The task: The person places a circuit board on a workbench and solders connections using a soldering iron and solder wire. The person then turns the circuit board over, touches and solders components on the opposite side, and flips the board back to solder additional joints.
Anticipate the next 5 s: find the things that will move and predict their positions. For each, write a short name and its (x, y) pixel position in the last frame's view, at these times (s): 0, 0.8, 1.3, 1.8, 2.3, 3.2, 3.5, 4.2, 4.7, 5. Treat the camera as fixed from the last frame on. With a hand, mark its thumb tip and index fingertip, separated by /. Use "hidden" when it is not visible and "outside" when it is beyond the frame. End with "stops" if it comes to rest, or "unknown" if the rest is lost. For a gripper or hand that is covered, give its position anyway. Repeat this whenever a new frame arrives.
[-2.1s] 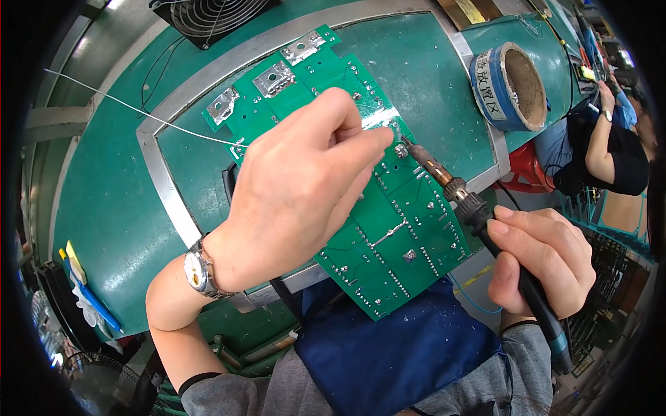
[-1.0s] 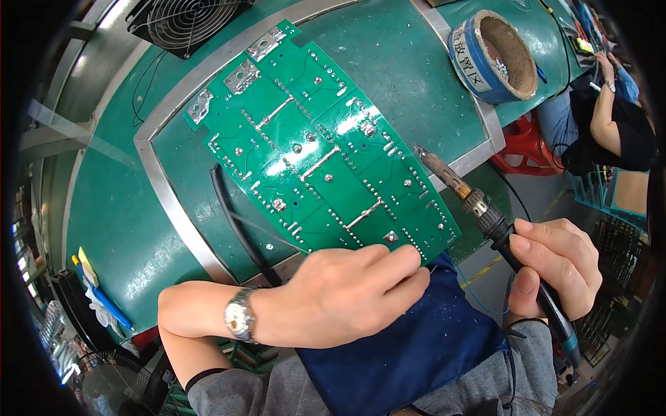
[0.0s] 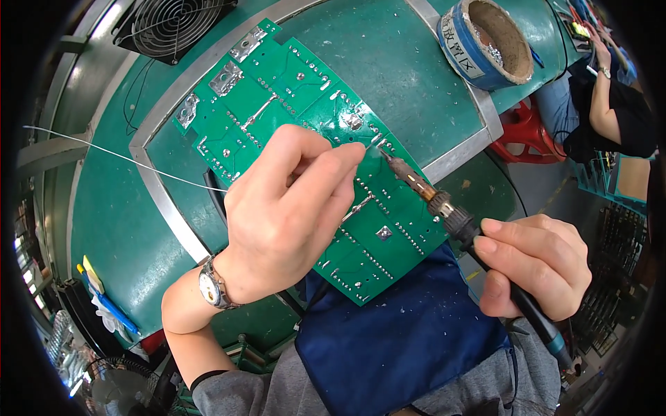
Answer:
black soldering iron: (469, 234) (475, 247) (493, 265) (482, 260) (503, 272) (500, 284) (500, 289) (508, 289) (500, 295) (520, 292)
silver solder wire: (182, 180) (200, 178) (209, 187) (212, 182) (221, 226) (232, 231) (235, 233) (249, 253) (259, 227) (248, 219)
left hand: (342, 171)/(362, 151) (353, 194)/(385, 172) (354, 221)/(384, 195) (355, 218)/(386, 188) (385, 269)/(414, 258) (373, 233)/(401, 217) (379, 239)/(413, 225) (402, 279)/(426, 268) (409, 242)/(431, 230) (382, 215)/(408, 200)
right hand: (482, 262)/(486, 238) (482, 278)/(490, 256) (502, 296)/(509, 273) (488, 288)/(494, 268) (506, 301)/(514, 281) (505, 313)/(510, 291) (503, 314)/(509, 294) (512, 314)/(517, 297) (499, 318)/(507, 303) (519, 320)/(526, 300)

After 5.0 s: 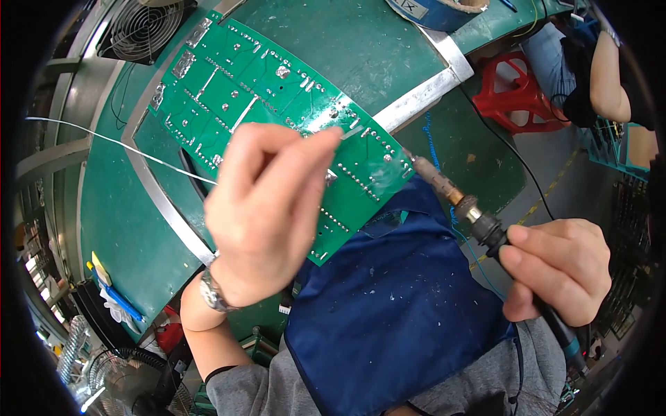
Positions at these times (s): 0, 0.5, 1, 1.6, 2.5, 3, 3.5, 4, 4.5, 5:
black soldering iron: (495, 237) (391, 55) (292, 22) (313, 24) (333, 46) (326, 60) (353, 73) (350, 80) (373, 93) (362, 100)
silver solder wire: (177, 168) (111, 130) (119, 135) (125, 130) (133, 138) (135, 136) (141, 141) (142, 140) (149, 141) (149, 139)
left hand: (313, 161)/(326, 136) (211, 70)/(204, 59) (208, 69)/(203, 62) (212, 72)/(205, 65) (234, 81)/(228, 65) (242, 87)/(234, 72) (248, 96)/(246, 76) (254, 97)/(253, 76) (265, 107)/(265, 84) (267, 108)/(269, 81)
right hand: (499, 277)/(507, 248) (415, 83)/(406, 41) (315, 26)/(287, 6) (336, 25)/(307, 3) (358, 50)/(332, 24) (345, 70)/(320, 44) (377, 78)/(365, 53) (376, 97)/(357, 64) (397, 116)/(387, 83) (379, 125)/(386, 100)

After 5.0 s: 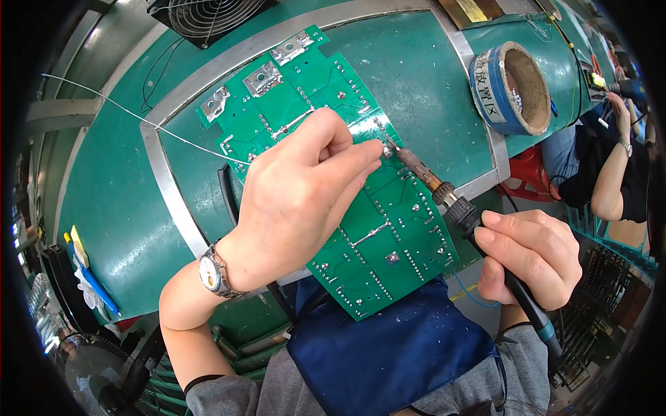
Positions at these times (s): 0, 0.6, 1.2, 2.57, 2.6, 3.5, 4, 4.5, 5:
black soldering iron: (472, 226) (486, 246) (475, 256) (497, 276) (496, 277) (500, 289) (486, 289) (497, 296) (491, 299)
silver solder wire: (203, 149) (211, 168) (205, 176) (233, 231) (230, 227) (245, 247) (245, 217) (251, 244) (264, 227)
left hand: (359, 168)/(376, 147) (366, 194)/(384, 174) (358, 191)/(378, 171) (387, 259)/(405, 246) (386, 252)/(403, 238) (394, 285)/(419, 273) (394, 231)/(413, 222) (389, 260)/(412, 248) (406, 246)/(418, 240)
right hand: (483, 256)/(488, 233) (495, 270)/(501, 251) (479, 284)/(489, 261) (504, 299)/(511, 280) (503, 300)/(510, 282) (502, 319)/(511, 296) (487, 315)/(496, 297) (504, 321)/(510, 303) (494, 324)/(500, 308)

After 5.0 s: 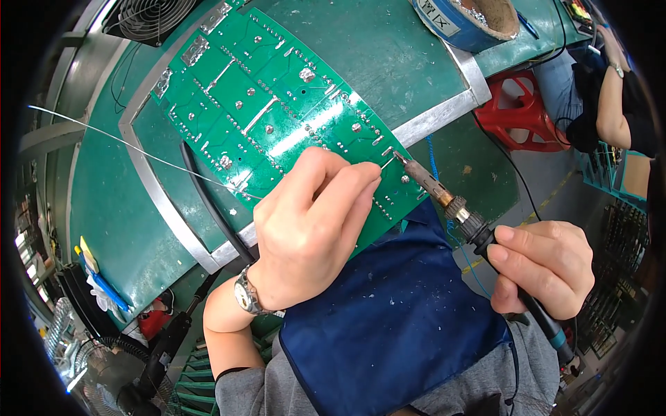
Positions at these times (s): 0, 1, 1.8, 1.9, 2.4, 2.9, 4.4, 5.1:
black soldering iron: (482, 237) (499, 253) (478, 256) (483, 259) (491, 272) (491, 278) (549, 70) (546, 53)
silver solder wire: (198, 176) (208, 201) (206, 181) (205, 183) (214, 191) (206, 197) (120, 219) (132, 214)
left hand: (365, 183)/(371, 171) (382, 257)/(400, 246) (367, 199)/(384, 177) (364, 204)/(379, 182) (379, 219)/(398, 204) (363, 226)/(380, 201) (174, 187)/(166, 178) (192, 187)/(183, 176)
right hand: (491, 272)/(497, 249) (506, 290)/(514, 261) (482, 288)/(492, 270) (487, 289)/(497, 269) (495, 302)/(500, 285) (498, 302)/(503, 292) (566, 59)/(551, 46) (594, 86)/(561, 54)

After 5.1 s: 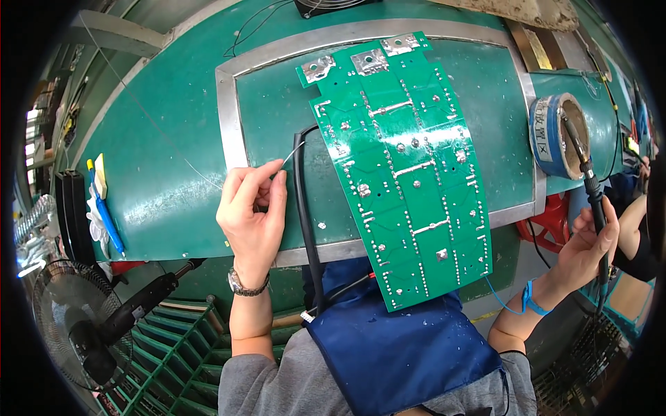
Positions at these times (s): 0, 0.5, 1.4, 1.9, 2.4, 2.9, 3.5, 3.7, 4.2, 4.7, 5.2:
black soldering iron: (594, 193) (587, 194) (584, 215) (581, 223) (580, 227) (585, 208) (582, 214) (584, 211) (581, 214) (585, 215) (538, 281)
silver solder wire: (198, 172) (200, 168) (202, 168) (204, 168) (206, 171) (207, 171) (207, 170) (208, 171) (211, 169) (207, 164) (325, 231)
left hand: (279, 176)/(277, 162) (280, 173)/(278, 160) (275, 164)/(275, 155) (274, 161)/(272, 153) (273, 160)/(271, 152) (273, 158)/(271, 150) (272, 159)/(269, 150) (272, 159)/(269, 151) (270, 161)/(268, 152) (258, 165)/(258, 155) (406, 287)/(426, 277)
right hand: (615, 231)/(604, 196) (602, 214)/(595, 192) (603, 228)/(591, 203) (598, 237)/(587, 213) (595, 242)/(585, 216) (588, 217)/(591, 201) (588, 223)/(590, 206) (589, 223)/(591, 206) (589, 219)/(591, 203) (593, 234)/(593, 215) (566, 290)/(557, 273)

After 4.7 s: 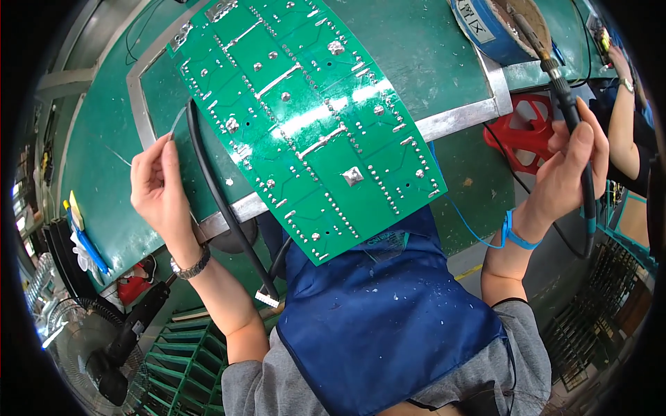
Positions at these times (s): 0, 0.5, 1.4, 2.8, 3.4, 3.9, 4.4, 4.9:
black soldering iron: (568, 105) (522, 197) (529, 190) (495, 134) (492, 134) (559, 87) (564, 85) (568, 91)
silver solder wire: (125, 160) (201, 184) (192, 175) (179, 140) (178, 144) (120, 133) (113, 123) (117, 135)
left hand: (169, 146)/(168, 137) (333, 234)/(342, 215) (318, 221)/(323, 202) (312, 172)/(314, 143) (308, 169)/(309, 142) (205, 138)/(197, 125) (214, 136)/(203, 124) unknown
right hand: (588, 126)/(580, 104) (569, 205)/(549, 182) (579, 189)/(552, 174) (543, 126)/(514, 119) (543, 124)/(513, 115) (584, 94)/(577, 77) (591, 96)/(578, 82) (596, 104)/(582, 90)

